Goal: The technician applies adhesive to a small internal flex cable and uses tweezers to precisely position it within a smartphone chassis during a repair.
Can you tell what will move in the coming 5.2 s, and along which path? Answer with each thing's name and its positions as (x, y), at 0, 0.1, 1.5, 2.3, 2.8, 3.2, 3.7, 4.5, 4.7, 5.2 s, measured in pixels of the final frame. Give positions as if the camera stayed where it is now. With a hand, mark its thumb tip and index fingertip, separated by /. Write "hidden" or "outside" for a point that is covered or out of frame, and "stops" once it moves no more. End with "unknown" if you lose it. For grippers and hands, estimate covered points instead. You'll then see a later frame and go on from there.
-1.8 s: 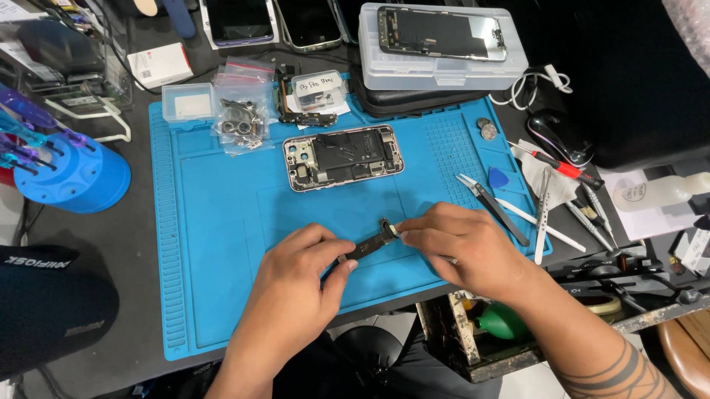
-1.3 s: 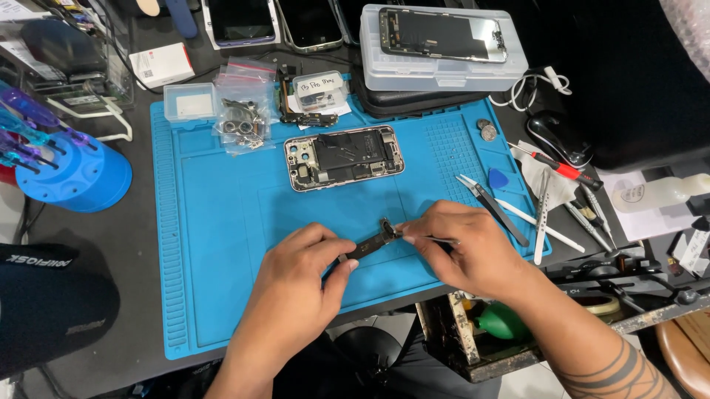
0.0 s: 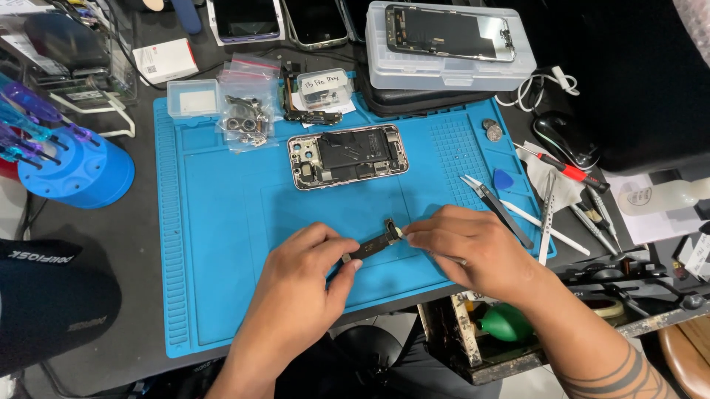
thin metal blade tool: (446, 255) (446, 255) (443, 249) (414, 166) (369, 152) (354, 152) (337, 159) (461, 194) (495, 204) (397, 172)
black tweezers with white tips: (498, 211) (498, 211) (498, 211) (498, 211) (498, 211) (498, 211) (498, 211) (498, 211) (490, 211) (400, 177)
left hand: (357, 260)/(358, 247) (356, 261)/(357, 247) (358, 262)/(360, 249) (359, 264)/(360, 246) (363, 265)/(361, 246) (365, 267)/(361, 246) (365, 266)/(361, 247) (369, 267)/(362, 246) stops
right hand: (425, 246)/(409, 242) (423, 245)/(409, 240) (421, 236)/(408, 235) (392, 170)/(383, 169) (370, 139)/(373, 158) (362, 167)/(373, 177) (367, 166)/(380, 169) (505, 209)/(504, 193) (483, 218)/(485, 212) (394, 186)/(395, 171)

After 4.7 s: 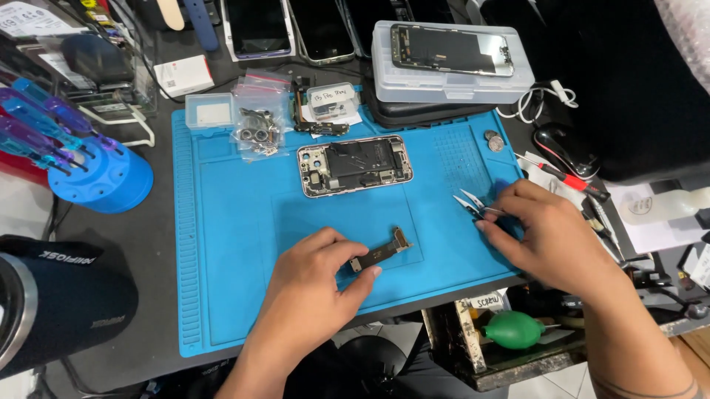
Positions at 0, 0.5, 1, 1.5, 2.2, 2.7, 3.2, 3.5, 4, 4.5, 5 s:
thin metal blade tool: (496, 212) (400, 181) (397, 176) (393, 175) (418, 198) (420, 203) (393, 198) (400, 205) hidden hidden hidden
black tweezers with white tips: (490, 218) (402, 186) (398, 182) (399, 179) (395, 183) (389, 184) (375, 178) (381, 180) (496, 235) (487, 245) (486, 244)
left hand: (375, 271)/(367, 252) (376, 272)/(365, 252) (376, 272)/(364, 251) (376, 273)/(365, 251) (376, 273)/(365, 254) (376, 273)/(366, 255) (376, 274)/(365, 254) (376, 274)/(365, 254) (360, 264)/(365, 255) stops
right hand: (484, 225)/(486, 219) (398, 194)/(399, 179) (392, 188)/(394, 179) (395, 188)/(393, 172) (404, 195)/(402, 179) (398, 192)/(395, 180) (378, 176)/(374, 171) (383, 187)/(379, 172) (491, 252)/(485, 224) (498, 266)/(507, 233) (667, 212)/(686, 220)

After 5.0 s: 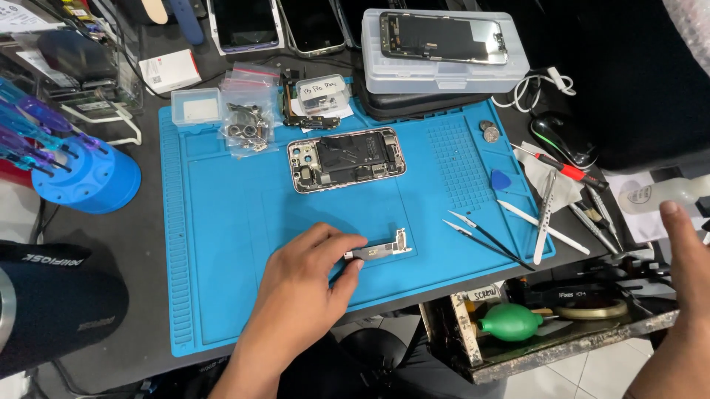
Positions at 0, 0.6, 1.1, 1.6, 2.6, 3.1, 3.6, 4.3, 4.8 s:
translucent squeeze bottle: (670, 194) (671, 204) (489, 303) (463, 289) (452, 287) (445, 285) (471, 284) (468, 281) (455, 265)
right hand: (670, 201)/(690, 209) (651, 209)/(689, 205) (482, 326)/(479, 282) (453, 306)/(452, 275) (445, 304)/(444, 272) (439, 303)/(439, 271) (465, 301)/(463, 271) (462, 297)/(459, 272) (448, 284)/(447, 259)

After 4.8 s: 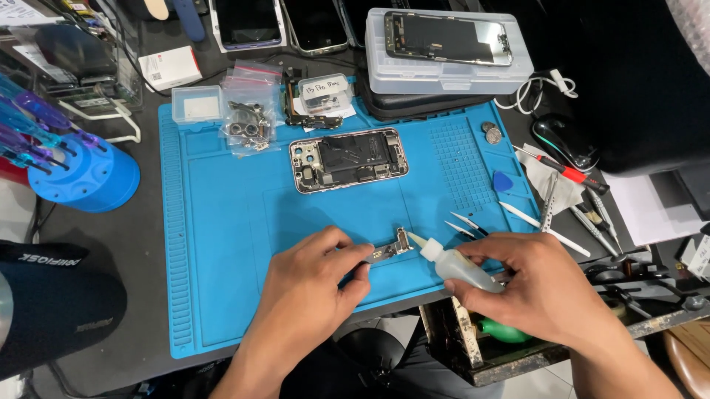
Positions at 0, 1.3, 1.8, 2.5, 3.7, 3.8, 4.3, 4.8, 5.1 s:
thin metal blade tool: hidden hidden (556, 275) (450, 269) (454, 288) (454, 288) (455, 283) (454, 285) (452, 290)
translucent squeeze bottle: (463, 270) (672, 196) stops
right hand: (451, 287)/(450, 263) (652, 230)/(677, 230) (533, 274)/(501, 263) (440, 266)/(426, 261) (445, 265)/(424, 267) (443, 265)/(424, 267) (431, 269)/(421, 265) stops

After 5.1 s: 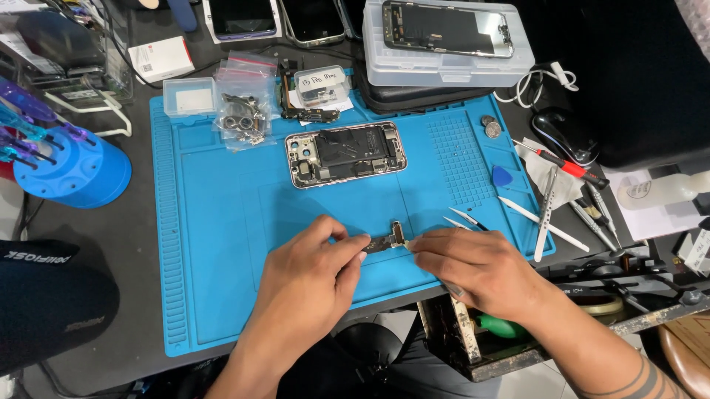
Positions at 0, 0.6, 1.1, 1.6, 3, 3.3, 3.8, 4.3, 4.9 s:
thin metal blade tool: (450, 285) (449, 285) (543, 226) (460, 259) (454, 280) (447, 274) (447, 243) (465, 214) (414, 141)
right hand: (432, 268)/(417, 261) (428, 265)/(417, 261) (533, 227)/(507, 223) (451, 271)/(437, 260) (436, 271)/(427, 265) (425, 267)/(421, 261) (427, 245)/(422, 243) (435, 208)/(434, 211) (397, 153)/(392, 147)

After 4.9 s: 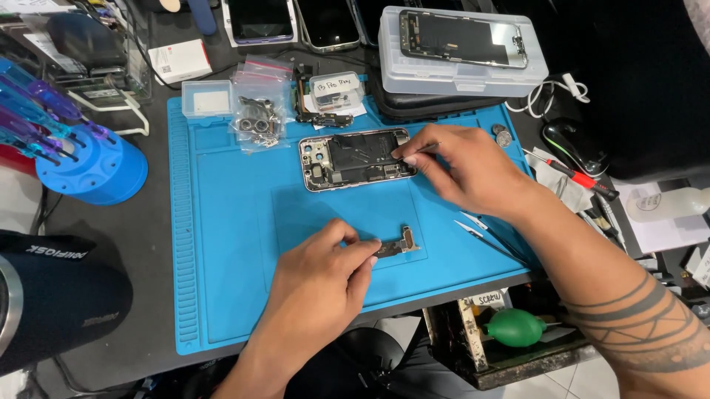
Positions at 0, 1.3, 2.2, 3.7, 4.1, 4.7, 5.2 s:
thin metal blade tool: (427, 149) (459, 182) (461, 252) (464, 256) stops
left hand: (368, 256)/(377, 247) (369, 258)/(379, 249) (366, 258)/(380, 245) (352, 256)/(379, 244) stops
right hand: (410, 159)/(405, 154) (439, 191)/(435, 190) (451, 252)/(435, 247) (451, 253)/(436, 250) (445, 252)/(432, 248) (449, 252)/(432, 250) (442, 253)/(428, 248)

